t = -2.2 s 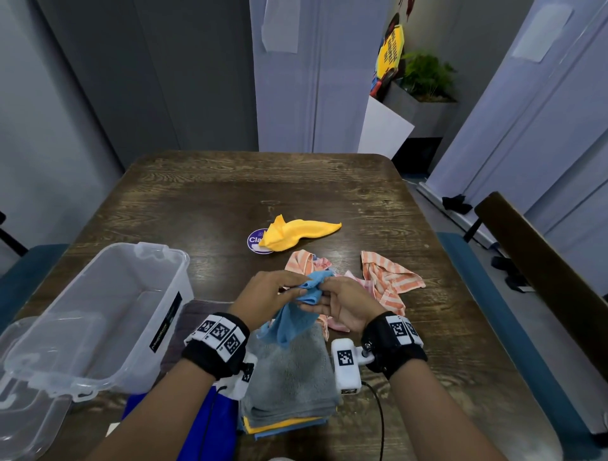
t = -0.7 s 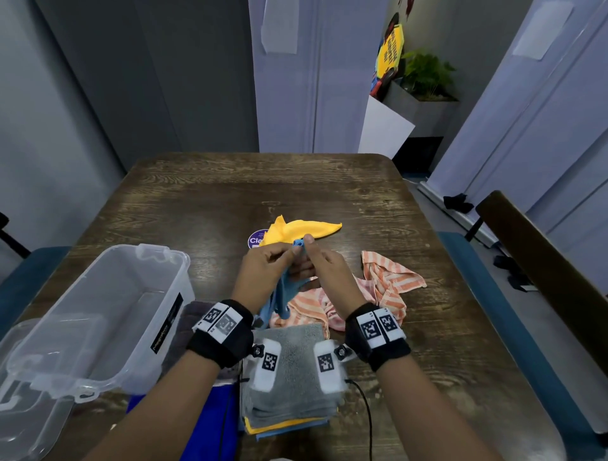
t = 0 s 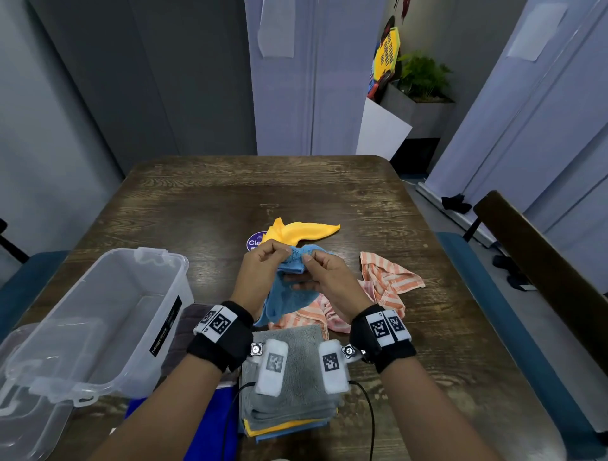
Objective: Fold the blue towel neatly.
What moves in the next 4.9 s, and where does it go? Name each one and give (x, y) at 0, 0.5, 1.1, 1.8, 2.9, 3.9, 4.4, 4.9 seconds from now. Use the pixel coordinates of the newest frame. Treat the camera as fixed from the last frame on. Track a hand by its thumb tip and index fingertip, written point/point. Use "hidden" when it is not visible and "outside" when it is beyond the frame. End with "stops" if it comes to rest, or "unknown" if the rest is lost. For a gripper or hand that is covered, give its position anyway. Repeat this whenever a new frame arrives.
light blue towel: (290, 288) (272, 273) (299, 281) (306, 297) (294, 272) (305, 261) (294, 284) (290, 314)
left hand: (288, 250)/(292, 258) (240, 184)/(246, 189) (310, 234)/(312, 241) (307, 250)/(306, 250) (257, 232)/(256, 221) (275, 227)/(274, 229) (260, 240)/(256, 253) (261, 286)/(269, 292)
right hand: (305, 256)/(292, 262) (330, 304)/(325, 309) (348, 262)/(332, 271) (307, 258)/(306, 257) (320, 234)/(308, 232) (354, 231)/(346, 236) (331, 260)/(327, 250) (318, 273)/(316, 271)

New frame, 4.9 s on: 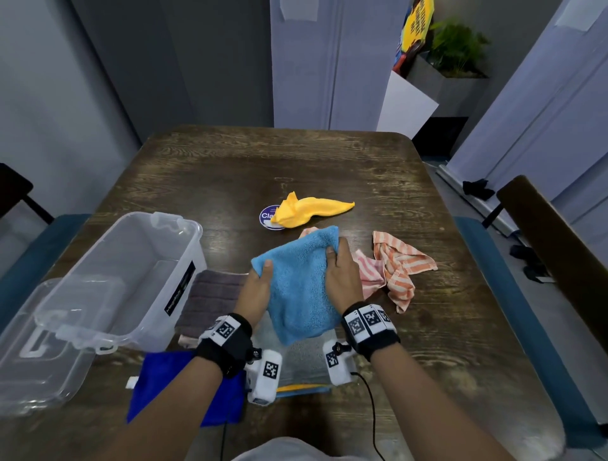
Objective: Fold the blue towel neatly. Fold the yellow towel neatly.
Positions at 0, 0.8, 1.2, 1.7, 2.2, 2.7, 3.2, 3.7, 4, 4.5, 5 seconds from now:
light blue towel: (299, 282) (295, 334) (292, 336) (292, 341) stops
yellow towel: (306, 209) (306, 209) (306, 209) (306, 209) (306, 209) (306, 209) (306, 209) (310, 201) (309, 202) (295, 222) (279, 234)
left hand: (272, 254)/(279, 261) (267, 305)/(254, 316) (266, 313)/(252, 322) (294, 324)/(280, 304) (281, 290)/(279, 293) (284, 236)/(283, 225) (286, 239)/(283, 226) (292, 237)/(288, 227) (292, 227)/(287, 219) (274, 218)/(280, 217) (269, 169)/(276, 162)
right hand: (330, 245)/(328, 244) (323, 308)/(327, 301) (323, 310)/(329, 304) (303, 314)/(305, 295) (309, 315)/(311, 292) (295, 315)/(292, 299) (290, 325)/(291, 304) (292, 326)/(293, 304) (291, 325)/(292, 305) (292, 325)/(292, 299) (283, 279)/(308, 246)

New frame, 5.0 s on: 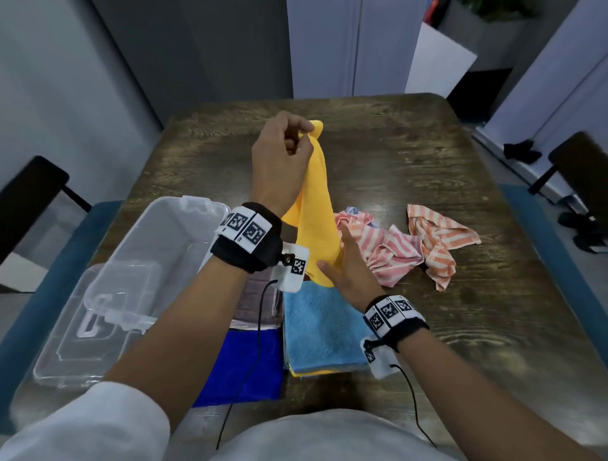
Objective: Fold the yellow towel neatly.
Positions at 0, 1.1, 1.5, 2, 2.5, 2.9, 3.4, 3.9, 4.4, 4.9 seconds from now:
yellow towel: (317, 214) (333, 255) (351, 246) (335, 227) (318, 215) (298, 214) (300, 216) (329, 232) (335, 244) (334, 246)
left hand: (300, 142)/(308, 133) (315, 266)/(324, 256) (334, 251)/(344, 241) (334, 165)/(332, 171) (293, 119)/(299, 131) (230, 89)/(240, 97) (252, 100)/(258, 115) (331, 175)/(334, 181) (344, 188)/(343, 188) (346, 189)/(338, 183)
right hand: (317, 260)/(342, 224) (356, 245)/(344, 246) (357, 225)/(354, 241) (341, 216)/(337, 196) (350, 224)/(351, 229) (369, 223)/(365, 230) (391, 221)/(381, 224) (373, 216)/(381, 189) (352, 201)/(345, 195) (351, 205)/(337, 189)

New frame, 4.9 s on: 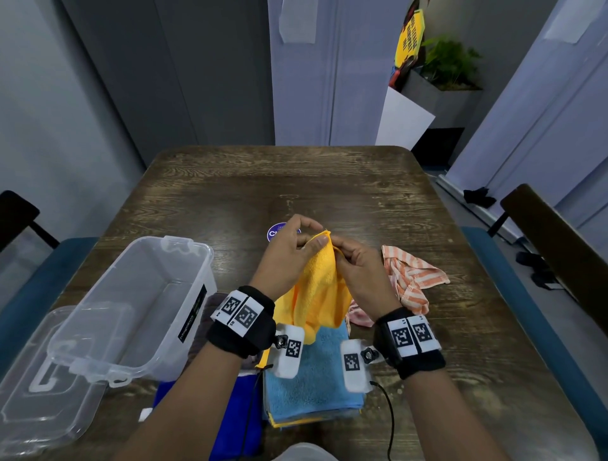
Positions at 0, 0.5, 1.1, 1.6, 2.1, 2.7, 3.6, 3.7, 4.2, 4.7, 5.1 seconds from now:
yellow towel: (316, 289) (300, 247) (310, 270) (318, 291) (317, 292) (315, 299) (320, 288) (319, 289) (321, 292) (298, 220) (332, 238)
left hand: (327, 236)/(320, 231) (295, 190)/(289, 193) (300, 218)/(298, 224) (309, 242)/(311, 250) (318, 242)/(315, 246) (296, 237)/(300, 245) (322, 240)/(317, 246) (318, 235)/(316, 240) (324, 235)/(326, 239) (283, 152)/(272, 161) (276, 180)/(279, 188)
right hand: (332, 251)/(319, 236) (337, 263)/(328, 254) (341, 248)/(321, 227) (345, 268)/(320, 258) (328, 259)/(320, 253) (327, 278)/(314, 270) (342, 238)/(341, 240) (339, 242)/(338, 241) (334, 246)/(328, 236) (349, 231)/(348, 230) (385, 186)/(377, 192)

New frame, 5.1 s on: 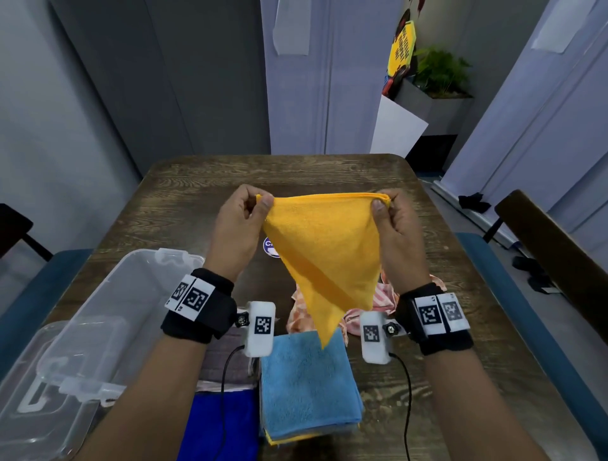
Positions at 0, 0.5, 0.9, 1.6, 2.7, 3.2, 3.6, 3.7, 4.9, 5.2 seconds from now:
yellow towel: (326, 252) (319, 287) (317, 286) (301, 247) (317, 297) (315, 298) (304, 271) (308, 258) (329, 286) (331, 311)
left hand: (269, 195)/(272, 202) (307, 216)/(297, 190) (316, 210)/(308, 215) (297, 155)/(290, 163) (314, 250)/(313, 251) (312, 235)/(316, 227) (296, 218)/(294, 229) (297, 211)/(292, 214) (290, 237)/(283, 226) (334, 244)/(321, 252)
right hand: (377, 199)/(370, 205) (343, 211)/(337, 222) (316, 247)/(322, 238) (325, 308)/(325, 296) (333, 272)/(327, 247) (334, 271)/(325, 243) (325, 260)/(328, 226) (318, 272)/(335, 228) (351, 225)/(347, 239) (342, 229)/(326, 261)

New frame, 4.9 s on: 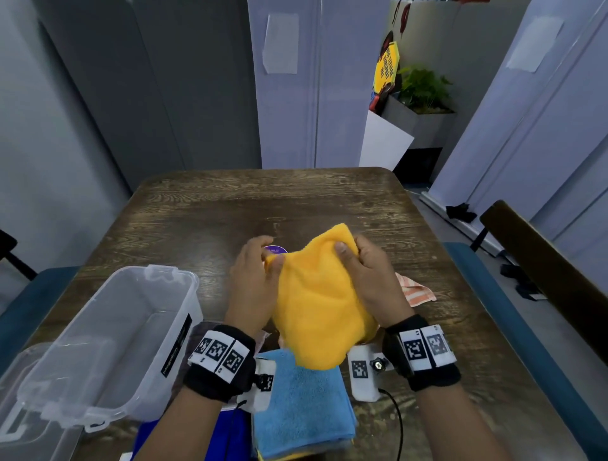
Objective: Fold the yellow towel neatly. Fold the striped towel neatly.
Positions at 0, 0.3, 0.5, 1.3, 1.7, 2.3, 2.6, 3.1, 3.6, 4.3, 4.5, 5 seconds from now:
yellow towel: (318, 299) (320, 325) (307, 310) (277, 306) (301, 324) (295, 368) (300, 387) (295, 389) (304, 391) (308, 387) stops
orange and white striped towel: (309, 310) (309, 310) (309, 310) (309, 310) (309, 310) (309, 310) (309, 310) (309, 310) (309, 310) (309, 310) (314, 314) (319, 298)
left hand: (280, 252)/(273, 241) (321, 258)/(310, 266) (283, 244)/(275, 252) (248, 244)/(247, 257) (292, 307)/(275, 293) (261, 329)/(259, 335) (265, 357)/(257, 360) (267, 367)/(252, 362) (321, 399)/(299, 357) (320, 396)/(297, 356) stops
right hand: (338, 239)/(335, 252) (329, 244)/(314, 275) (309, 281)/(316, 285) (315, 276)/(305, 273) (329, 270)/(323, 273) (325, 320)/(329, 316) (324, 341)/(329, 341) (319, 347)/(328, 345) (324, 351)/(330, 352) (337, 350)/(340, 353) (334, 346)/(339, 355) (334, 265)/(332, 266)

